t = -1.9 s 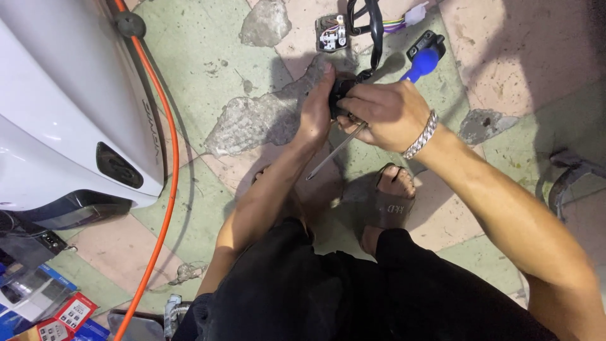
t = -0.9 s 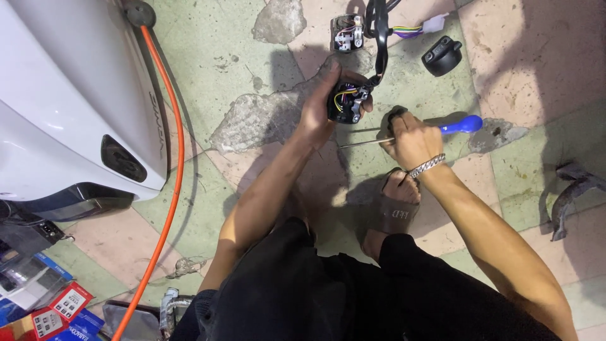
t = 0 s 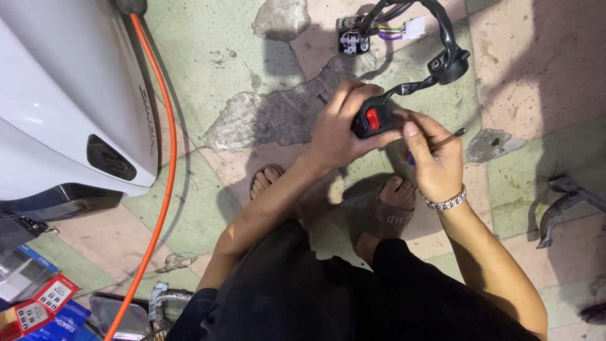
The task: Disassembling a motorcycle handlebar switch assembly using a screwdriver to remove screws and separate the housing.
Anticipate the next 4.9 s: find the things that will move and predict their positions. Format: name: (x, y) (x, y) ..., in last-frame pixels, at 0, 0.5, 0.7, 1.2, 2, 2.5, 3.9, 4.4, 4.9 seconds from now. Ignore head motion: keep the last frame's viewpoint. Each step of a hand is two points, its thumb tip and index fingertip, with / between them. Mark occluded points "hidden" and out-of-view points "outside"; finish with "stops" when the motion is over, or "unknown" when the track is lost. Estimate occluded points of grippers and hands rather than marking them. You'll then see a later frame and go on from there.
blue-handled screwdriver: (436, 146) (432, 147) (433, 141) (426, 130) (422, 147) (425, 145) (466, 158) (445, 163) (438, 156)
black handlebar switch with red button: (373, 117) (348, 110) (351, 110) (361, 118) (367, 125) (373, 127) (387, 126) (387, 129) (385, 141)
left hand: (395, 134)/(378, 91) (335, 94)/(338, 78) (332, 86)/(341, 77) (345, 99)/(357, 90) (348, 109)/(359, 95) (354, 113)/(361, 99) (397, 161)/(383, 121) (392, 158)/(393, 120) (389, 166)/(395, 135)
right hand: (407, 127)/(397, 120) (398, 124)/(394, 109) (394, 119)/(394, 102) (363, 120)/(377, 102) (374, 126)/(388, 111) (378, 124)/(391, 112) (415, 148)/(428, 87) (393, 154)/(424, 87) (397, 136)/(412, 107)

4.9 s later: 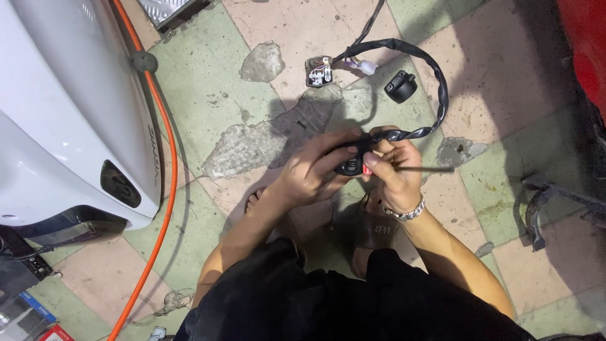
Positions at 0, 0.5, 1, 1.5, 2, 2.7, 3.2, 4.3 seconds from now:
blue-handled screwdriver: (402, 169) (388, 182) (409, 173) (416, 153) (431, 107) (396, 114) (531, 68) hidden
black handlebar switch with red button: (355, 158) (349, 160) (369, 150) (395, 125) (418, 97) stops
worn handlebar switch with orange connector: (319, 72) (319, 72) (319, 72) (325, 82) (336, 118) (311, 159) outside outside
left hand: (356, 173)/(355, 146) (351, 177)/(349, 148) (346, 163)/(333, 114) (337, 98)/(327, 60) (339, 129)/(337, 102) (307, 170)/(308, 129) outside (404, 15)/outside
right hand: (367, 156)/(375, 133) (362, 178)/(372, 141) (383, 166)/(395, 133) (409, 132)/(411, 130) (418, 102)/(411, 89) (394, 67)/(400, 53) outside outside

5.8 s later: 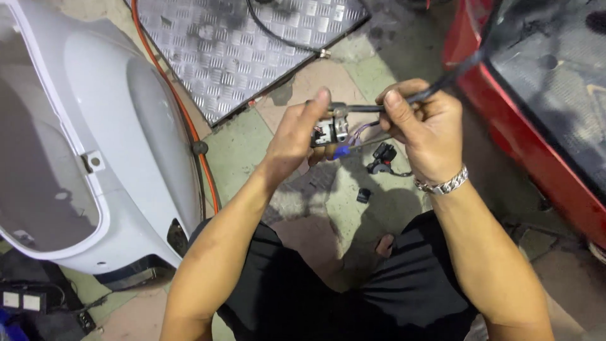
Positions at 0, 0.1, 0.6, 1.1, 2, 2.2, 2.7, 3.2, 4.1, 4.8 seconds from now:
blue-handled screwdriver: (369, 143) (369, 141) (376, 143) (373, 137) (367, 142) (367, 141) (365, 143) (397, 113) hidden (324, 167)
worn handlebar switch with orange connector: (329, 126) (329, 130) (335, 131) (326, 133) (324, 131) (324, 130) (323, 133) (324, 172) hidden (316, 203)
left hand: (328, 95)/(341, 129) (321, 91)/(345, 135) (312, 101)/(340, 139) (305, 104)/(316, 103) (301, 101)/(327, 101) (301, 100)/(324, 100) (305, 104)/(342, 116) (345, 190)/(343, 168) (294, 82)/(293, 75) (285, 79)/(286, 72)
right hand: (392, 90)/(383, 96) (393, 85)/(385, 95) (398, 74)/(389, 97) (389, 83)/(379, 98) (390, 80)/(378, 103) (392, 78)/(379, 101) (387, 88)/(377, 102) (417, 54)/(404, 51) (306, 157)/(324, 167) (315, 141)/(310, 152)

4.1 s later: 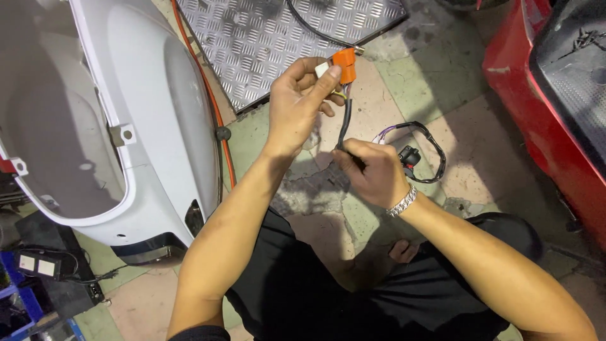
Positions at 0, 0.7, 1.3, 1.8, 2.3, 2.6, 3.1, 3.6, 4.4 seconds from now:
blue-handled screwdriver: hidden (353, 165) (369, 165) (365, 164) (361, 169) (362, 167) (360, 167) (368, 154) (389, 123)
worn handlebar switch with orange connector: hidden (343, 199) (351, 214) (359, 203) (354, 209) (354, 205) (353, 202) (358, 187) (346, 174)
left hand: (337, 75)/(333, 69) (331, 70)/(327, 64) (311, 58)/(314, 58) (312, 59)/(322, 59) (310, 56)/(323, 59) (310, 54)/(323, 59) (314, 55)/(325, 53) (323, 70)/(321, 54) (348, 167)/(359, 160)
right hand: (335, 152)/(352, 165) (347, 137)/(340, 148) (373, 122)/(359, 139) (378, 118)/(366, 134) (379, 113)/(365, 128) (378, 112)/(365, 129) (379, 109)/(364, 125) (386, 97)/(374, 114) (447, 67)/(432, 77)

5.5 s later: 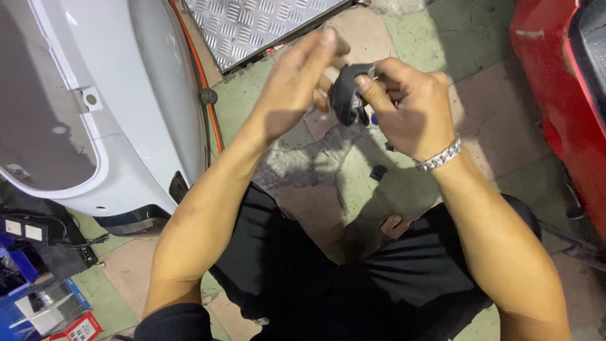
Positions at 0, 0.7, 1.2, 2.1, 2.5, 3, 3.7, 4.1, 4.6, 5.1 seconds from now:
blue-handled screwdriver: (379, 118) (368, 134) (370, 140) (367, 139) (378, 113) (366, 129) (350, 149) (354, 145) (359, 142) (383, 130)
worn handlebar switch with orange connector: (351, 93) (357, 71) (355, 73) (352, 74) (350, 68) (323, 82) (341, 86) (342, 87) (346, 82) (389, 86)
left hand: (335, 57)/(348, 58) (337, 57)/(356, 48) (331, 51)/(348, 74) (330, 54)/(353, 57) (318, 60)/(352, 27) (300, 39)/(333, 58) (334, 62)/(337, 73) (326, 45)/(330, 83) (325, 41)/(333, 33) (379, 47)/(400, 64)
right hand: (359, 78)/(366, 78) (372, 103)/(373, 49) (372, 105)/(374, 53) (370, 105)/(371, 57) (365, 104)/(381, 59) (337, 112)/(353, 91) (359, 120)/(359, 85) (358, 119)/(356, 98) (364, 105)/(365, 83) outside

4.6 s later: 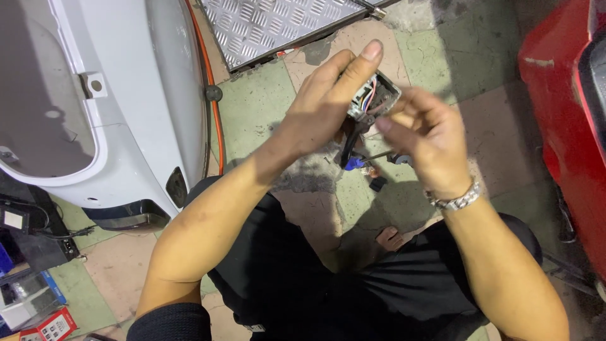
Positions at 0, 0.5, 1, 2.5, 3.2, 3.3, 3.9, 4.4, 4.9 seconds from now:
blue-handled screwdriver: (379, 156) (397, 145) (355, 108) (383, 193) (383, 196) (381, 194) (379, 207) (383, 183) (376, 172)
worn handlebar switch with orange connector: (373, 98) (410, 105) (344, 66) (347, 108) (344, 110) (342, 109) (336, 126) stops
left hand: (370, 58)/(362, 48) (406, 66)/(421, 84) (320, 38)/(354, 48) (337, 101)/(338, 90) (336, 115)/(336, 94) (335, 115)/(333, 95) (333, 129)/(337, 110) (333, 129)/(332, 108) (334, 128)/(329, 114)
right hand: (387, 121)/(390, 100) (488, 21)/(470, 21) (354, 174)/(353, 164) (419, 237)/(400, 237) (419, 234)/(401, 245) (413, 234)/(406, 249) (410, 235)/(417, 266) (412, 212)/(411, 210) (393, 189)/(392, 197)

